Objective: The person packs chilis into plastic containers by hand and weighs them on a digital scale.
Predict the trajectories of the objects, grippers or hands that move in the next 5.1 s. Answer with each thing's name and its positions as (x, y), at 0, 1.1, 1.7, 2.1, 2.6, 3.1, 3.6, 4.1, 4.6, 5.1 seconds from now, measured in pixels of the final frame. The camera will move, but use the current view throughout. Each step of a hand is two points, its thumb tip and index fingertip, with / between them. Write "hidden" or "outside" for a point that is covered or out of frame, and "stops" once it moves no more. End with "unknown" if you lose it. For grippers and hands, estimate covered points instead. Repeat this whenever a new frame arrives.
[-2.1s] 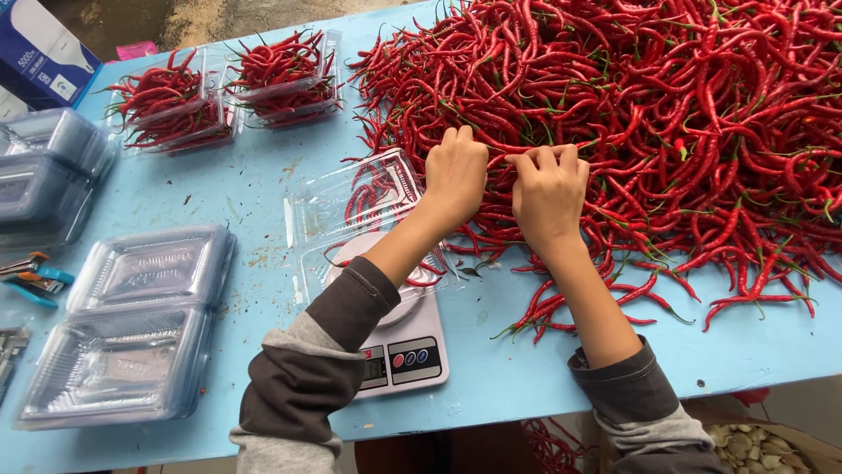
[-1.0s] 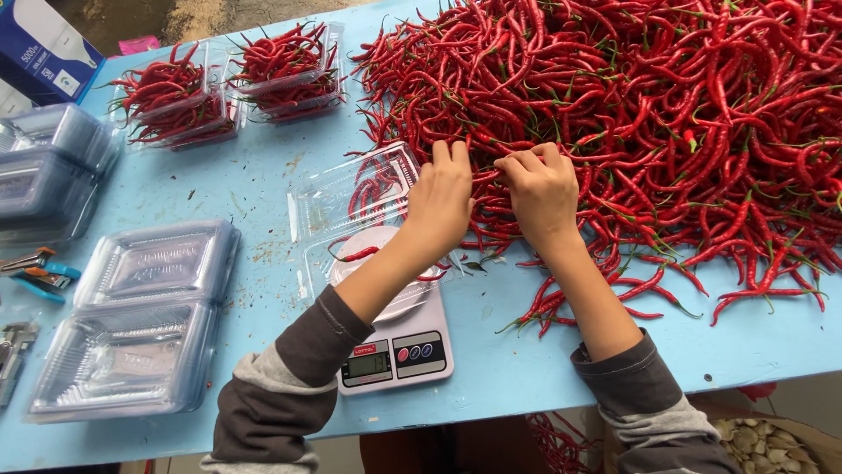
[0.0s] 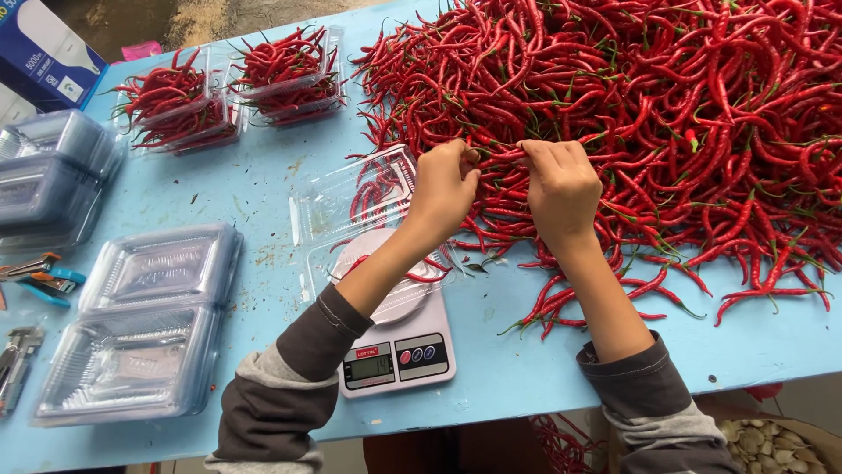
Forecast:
small bunch of red chilis: (500, 157) (490, 156) (480, 155) (464, 151) (444, 154) (407, 167) (358, 244) (344, 247) (358, 244) (357, 245)
left hand: (477, 172)/(475, 161) (478, 173)/(477, 164) (493, 170)/(492, 159) (485, 165)/(480, 150) (473, 174)/(461, 153) (421, 202)/(418, 193) (290, 226)/(304, 201) (339, 248)/(339, 231) (340, 255)/(348, 252) (335, 258)/(346, 248)
right hand: (525, 149)/(523, 147) (513, 156)/(514, 147) (496, 159)/(496, 150) (490, 172)/(486, 147) (470, 189)/(471, 155) (477, 189)/(462, 163) (403, 236)/(386, 227) (381, 246)/(370, 232) (423, 218)/(411, 213) (416, 248)/(406, 228)

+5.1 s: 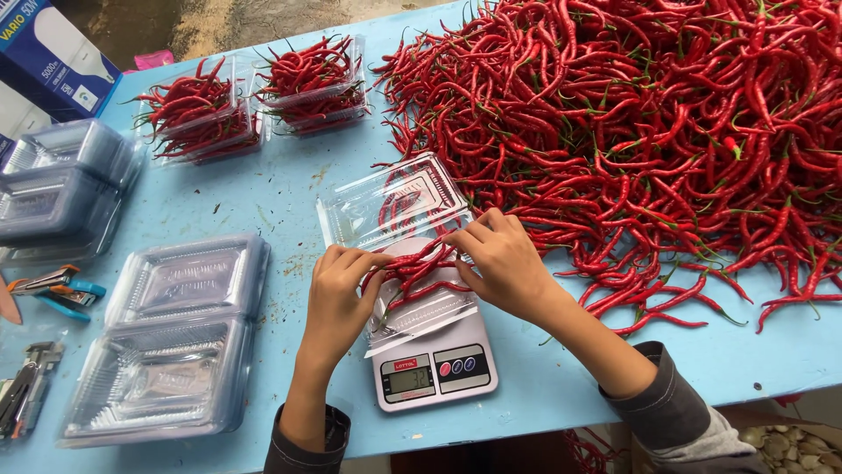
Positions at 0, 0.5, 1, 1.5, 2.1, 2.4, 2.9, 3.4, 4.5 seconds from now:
small bunch of red chilis: (414, 262) (436, 262) stops
red chili pepper: hidden hidden hidden hidden hidden hidden (552, 194) (547, 191) (502, 229)
left hand: (380, 273)/(392, 263) (417, 255)/(420, 247) (530, 244)/(533, 233) (510, 227)/(516, 214) (514, 214)/(524, 208) (525, 219)/(533, 208) (528, 205)/(535, 192) (531, 202)/(537, 187) (498, 253)/(514, 236)
right hand: (460, 262)/(451, 242) (546, 208)/(536, 198) (584, 225)/(584, 219) (562, 208)/(562, 202) (569, 205)/(567, 203) (577, 196)/(575, 194) (573, 204)/(572, 189) (570, 193)/(568, 187) (524, 234)/(519, 236)

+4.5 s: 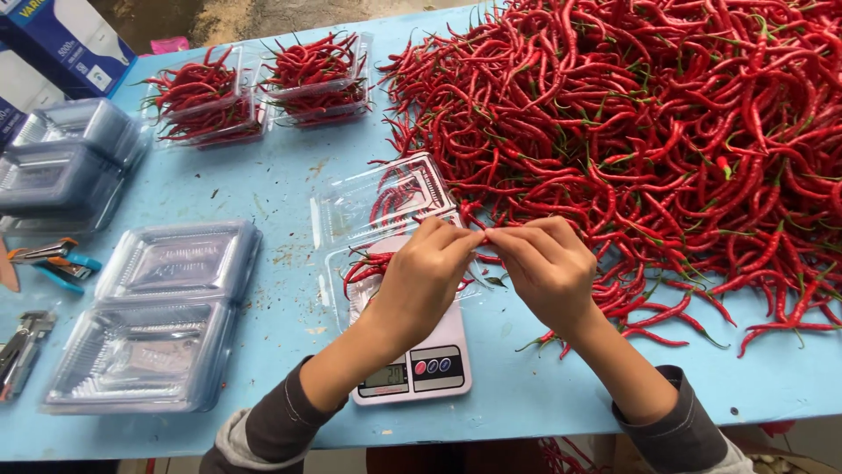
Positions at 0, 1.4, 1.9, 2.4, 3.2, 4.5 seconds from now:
red chili pepper: (479, 229) (418, 265) (428, 263) (439, 264) (405, 265) hidden
left hand: (469, 252)/(485, 236) (390, 273)/(403, 251) (396, 291)/(407, 269) (418, 283)/(422, 260) (503, 264)/(509, 255) (500, 233)/(497, 232)
right hand: (492, 235)/(487, 236) (442, 260)/(439, 256) (432, 281)/(436, 279) (464, 258)/(461, 254) (545, 251)/(548, 243) (507, 251)/(513, 245)

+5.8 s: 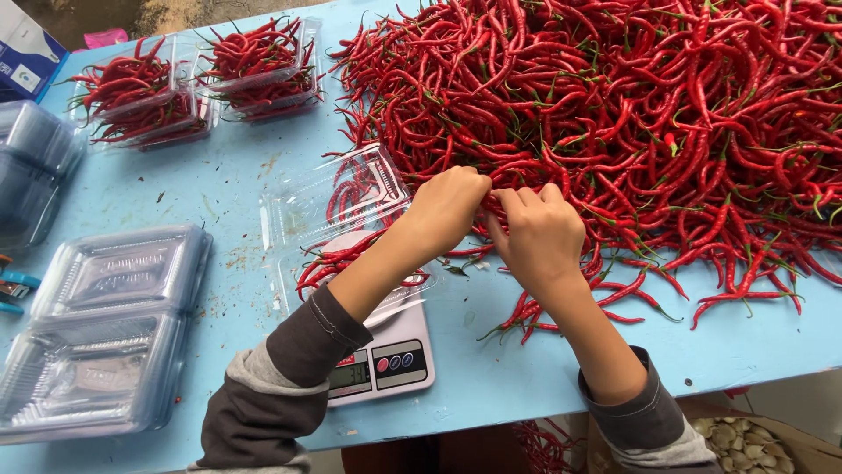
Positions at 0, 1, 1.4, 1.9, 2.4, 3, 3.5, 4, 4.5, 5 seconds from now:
small bunch of red chilis: (492, 200) (420, 205) (386, 232) (356, 242) (363, 248) (385, 252) (345, 249) (345, 249) hidden hidden
red chili pepper: hidden hidden hidden hidden hidden (444, 247) (461, 257) (446, 225) (375, 248) (383, 258)
left hand: (471, 207)/(481, 202) (404, 219)/(416, 199) (372, 244)/(383, 221) (345, 255)/(341, 254) (357, 253)/(352, 240) (381, 244)/(379, 230) (456, 287)/(452, 274) (437, 255)/(451, 238) (352, 251)/(359, 245) (361, 295)/(367, 270)
right hand: (489, 212)/(501, 200) (445, 229)/(453, 200) (412, 245)/(411, 232) (386, 257)/(383, 246) (397, 252)/(390, 247) (457, 237)/(458, 236) (469, 265)/(472, 258) (454, 225)/(460, 217) (447, 219)/(447, 210) (441, 223)/(441, 216)

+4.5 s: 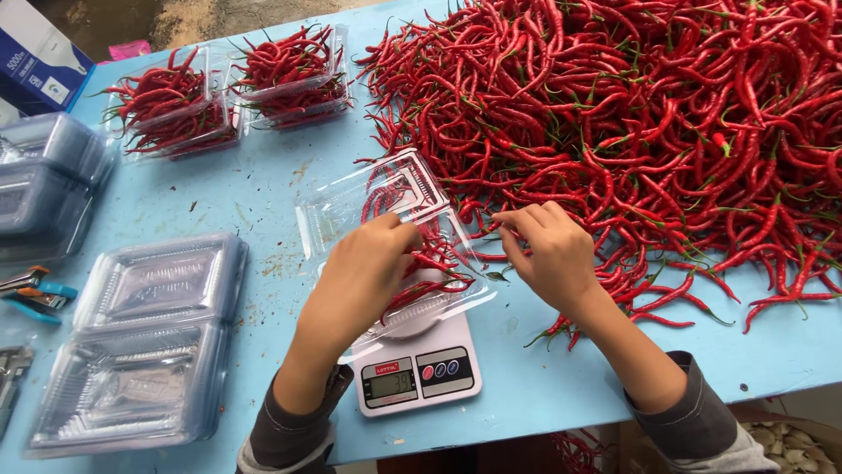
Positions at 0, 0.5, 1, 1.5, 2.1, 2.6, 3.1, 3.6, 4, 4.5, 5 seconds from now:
left hand: (404, 261)/(412, 254) (411, 305)/(417, 279) (406, 284)/(410, 274) (399, 273)/(412, 270) (468, 228)/(467, 220) (487, 225)/(487, 219) (484, 246)/(484, 218) (483, 261)/(484, 240) (496, 232)/(489, 217) (494, 223)/(497, 217) (490, 217)/(493, 211)
right hand: (499, 226)/(498, 217) (485, 230)/(485, 222) (498, 222)/(500, 223) (510, 217)/(510, 217) (501, 225)/(505, 222) (508, 225)/(514, 230) (496, 231)/(498, 218) (498, 228)/(493, 219) (502, 230)/(508, 229) (508, 231)/(516, 229) (511, 213)/(511, 207)

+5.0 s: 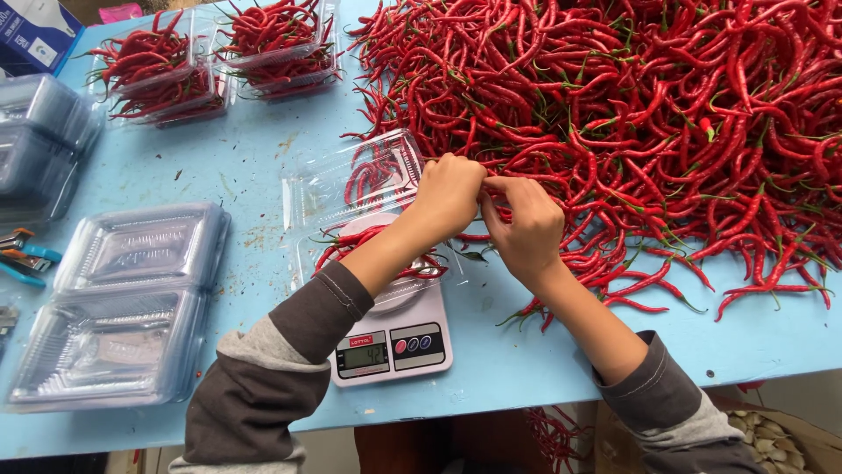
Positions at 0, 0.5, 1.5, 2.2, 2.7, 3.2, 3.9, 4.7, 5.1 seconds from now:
small bunch of red chilis: (487, 186) (489, 188) (491, 192) (487, 176) (494, 179) (499, 178) (473, 205) (429, 241) (403, 231)
left hand: (471, 195)/(474, 189) (470, 200)/(476, 196) (477, 205)/(479, 204) (469, 176)/(476, 166) (467, 183)/(477, 176) (469, 187)/(479, 179) (478, 206)/(488, 193) (451, 252)/(453, 227) (417, 238)/(408, 218)
right hand: (484, 189)/(484, 182) (478, 187)/(487, 184) (516, 167)/(524, 156) (520, 166)/(527, 155) (510, 170)/(515, 165) (511, 168)/(516, 166) (476, 204)/(500, 185) (438, 247)/(441, 234) (418, 253)/(427, 227)

